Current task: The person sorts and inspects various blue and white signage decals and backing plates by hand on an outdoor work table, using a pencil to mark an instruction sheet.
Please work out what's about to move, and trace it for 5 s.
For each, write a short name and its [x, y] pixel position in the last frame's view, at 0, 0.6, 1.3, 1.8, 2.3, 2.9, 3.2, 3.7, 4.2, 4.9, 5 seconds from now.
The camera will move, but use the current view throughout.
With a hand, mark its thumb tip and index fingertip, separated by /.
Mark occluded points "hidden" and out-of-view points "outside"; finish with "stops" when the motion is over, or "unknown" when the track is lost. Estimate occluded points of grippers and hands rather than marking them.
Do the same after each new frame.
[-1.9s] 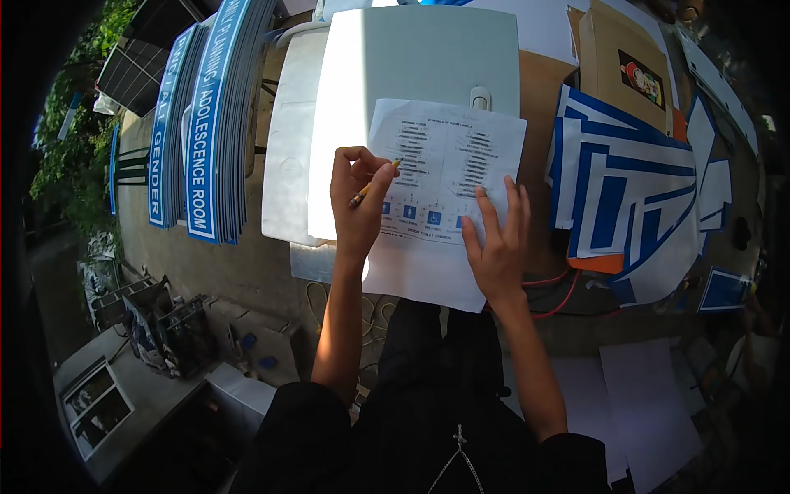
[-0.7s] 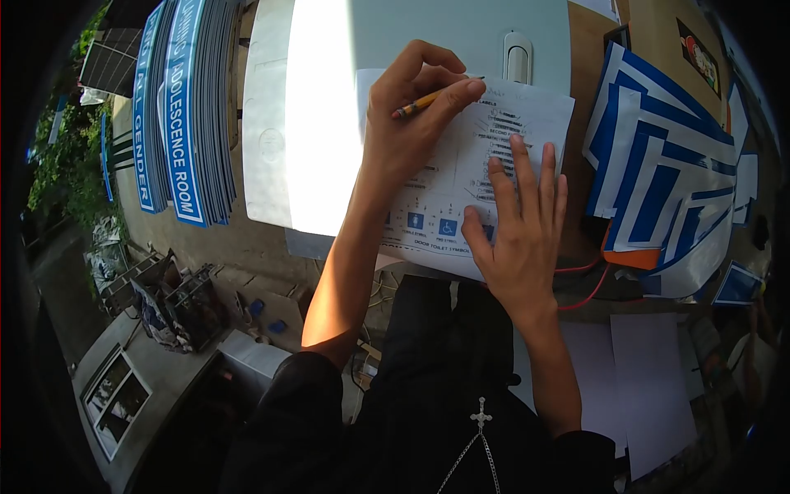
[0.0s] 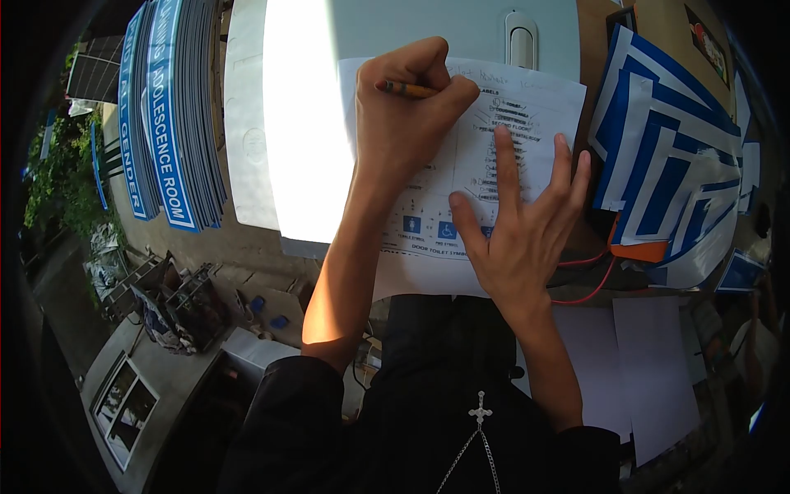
yellow pencil: [420, 90] [433, 102] [388, 81] [411, 102] [434, 103] [441, 104] [444, 103] [427, 95] [439, 99] [395, 93] [384, 89]
printed instruction sheet: [454, 182] [452, 183] [466, 196] [465, 209] [461, 206] [463, 206] [463, 204] [462, 205] [463, 206] [462, 212] [459, 213]
left hand: [460, 87]/[428, 101] [470, 91]/[442, 103] [448, 58]/[405, 86] [457, 79]/[419, 105] [470, 97]/[435, 109] [476, 102]/[440, 111] [479, 102]/[442, 111] [466, 92]/[432, 107] [475, 98]/[441, 110] [458, 63]/[413, 103] [448, 50]/[403, 96]
right hand: [461, 199]/[501, 136] [462, 198]/[491, 136] outside/[702, 409] unknown

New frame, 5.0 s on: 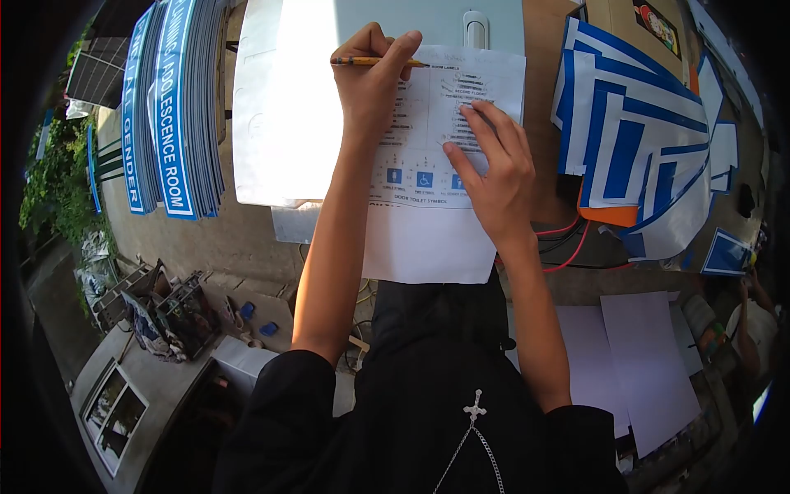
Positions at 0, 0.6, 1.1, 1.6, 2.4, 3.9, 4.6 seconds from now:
yellow pencil: [375, 62] [393, 61] [375, 60] [380, 48] [399, 152] [295, 148] [314, 171]
printed instruction sheet: [433, 159] [429, 157] [438, 150] [440, 162] [432, 161] [425, 155] [414, 161]
left hand: [418, 34]/[388, 68] [436, 35]/[404, 70] [407, 27]/[386, 65] [425, 28]/[395, 52] [421, 147]/[405, 144] [298, 134]/[303, 139] [327, 159]/[329, 146]
right hand: [455, 148]/[468, 115] outside [267, 435]/[268, 395] [466, 202]/[464, 161] [449, 206]/[469, 152] [447, 202]/[451, 160] [446, 200]/[450, 159]

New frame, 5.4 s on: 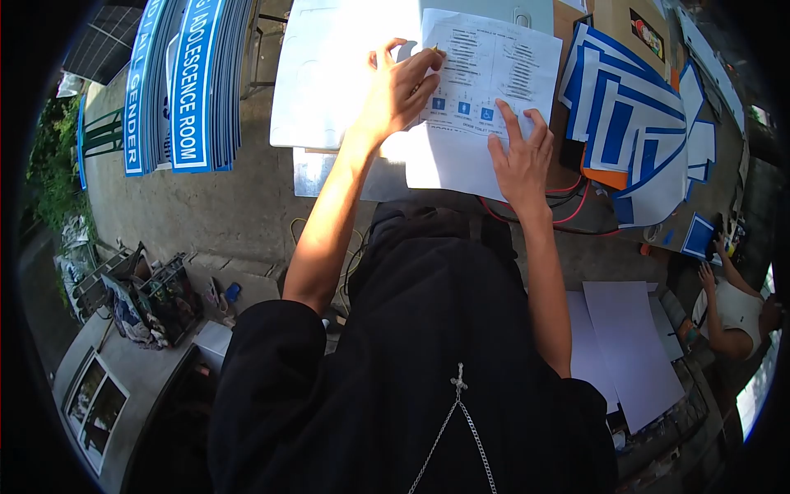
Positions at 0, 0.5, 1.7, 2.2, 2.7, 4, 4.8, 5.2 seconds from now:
yellow pencil: [433, 52] [441, 83] [439, 89] [440, 89] [441, 90] [442, 91] [432, 94] [433, 93]
left hand: [432, 73]/[436, 70] [437, 110]/[441, 99] [445, 114]/[445, 107] [444, 114]/[444, 107] [443, 114]/[445, 109] [443, 114]/[445, 108] [438, 110]/[441, 101] [438, 109]/[440, 100]

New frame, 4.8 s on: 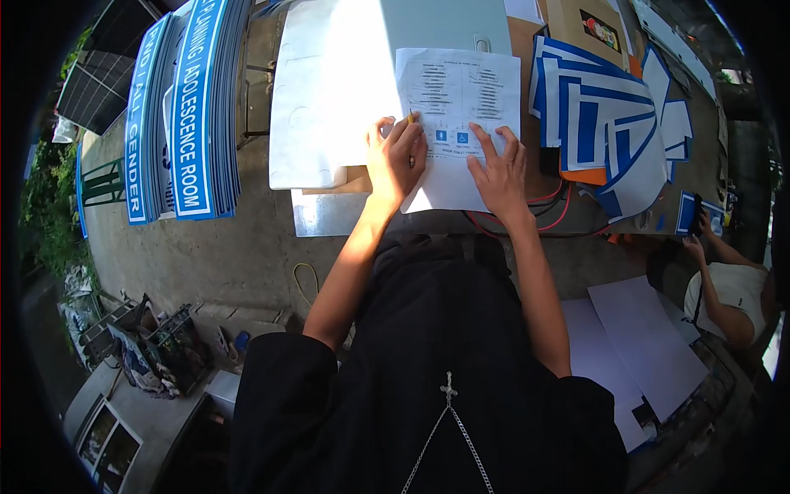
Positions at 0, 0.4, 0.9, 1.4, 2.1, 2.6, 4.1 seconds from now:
yellow pencil: [411, 126] [412, 124] [430, 119] hidden hidden hidden hidden
printed instruction sheet: [458, 127] [458, 126] [459, 125] [459, 125] [475, 124] [453, 152] [608, 213]
long white decal with blue border: [647, 163] [647, 163] [647, 163] [647, 163] [658, 159] [650, 149] [650, 146]
left hand: [418, 139]/[419, 131] [418, 138]/[418, 130] [435, 139]/[438, 120] [417, 118]/[434, 100] [460, 126]/[447, 95] [443, 150]/[405, 165] [605, 189]/[600, 194]
right hand: [473, 160]/[477, 129] [473, 160]/[478, 128] [473, 160]/[478, 128] [470, 162]/[477, 130] [605, 224]/[614, 221] [625, 219]/[620, 217] [585, 251]/[583, 251]

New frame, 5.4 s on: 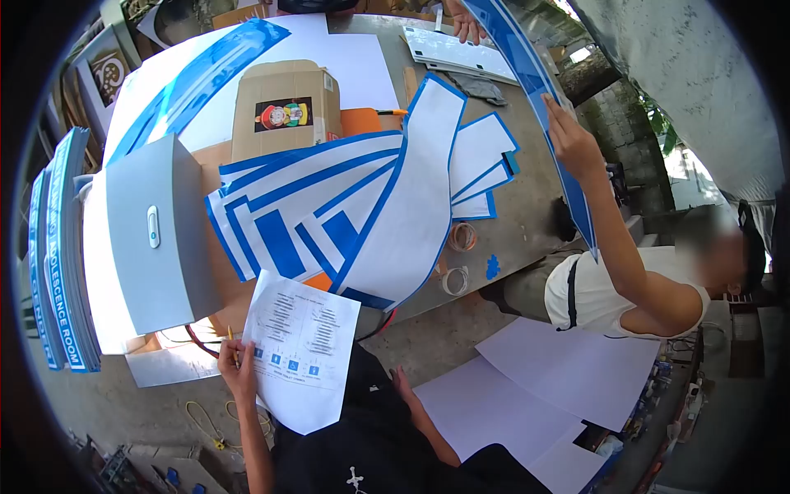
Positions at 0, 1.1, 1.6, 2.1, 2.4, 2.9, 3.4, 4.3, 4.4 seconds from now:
yellow pencil: [232, 347] hidden hidden hidden hidden hidden hidden [91, 341] [94, 338]
printed instruction sheet: [298, 351] [150, 311] [155, 313] [155, 314] [155, 315] [155, 318] [158, 318] [138, 331] [138, 331]
left hand: [249, 343]/[242, 353] [118, 315]/[115, 324] [124, 317]/[120, 326] [124, 318]/[121, 326] [125, 319]/[121, 326] [123, 320]/[120, 327] [125, 317]/[121, 325] [97, 338]/[97, 336] [94, 333]/[94, 326]
right hand: [385, 374]/[378, 377] [312, 388]/[314, 389] [313, 378]/[312, 380] [313, 378]/[315, 379] [311, 382]/[316, 383] [290, 369]/[290, 360] unknown

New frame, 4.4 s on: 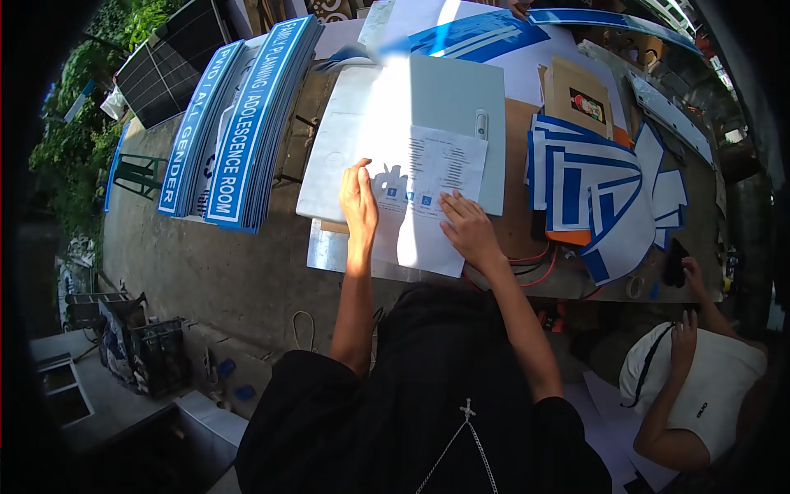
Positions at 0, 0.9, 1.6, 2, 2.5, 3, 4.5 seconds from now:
yellow pencil: [354, 179] [420, 173] [420, 173] [418, 171] [365, 172] [385, 201] hidden
printed instruction sheet: [428, 198] [438, 193] [438, 194] [434, 195] [429, 196] [444, 221] [625, 274]
left hand: [367, 171]/[368, 167] [427, 169]/[414, 174] [425, 168]/[414, 175] [424, 164]/[412, 171] [363, 178]/[364, 162] [399, 206]/[399, 203] [567, 249]/[564, 255]

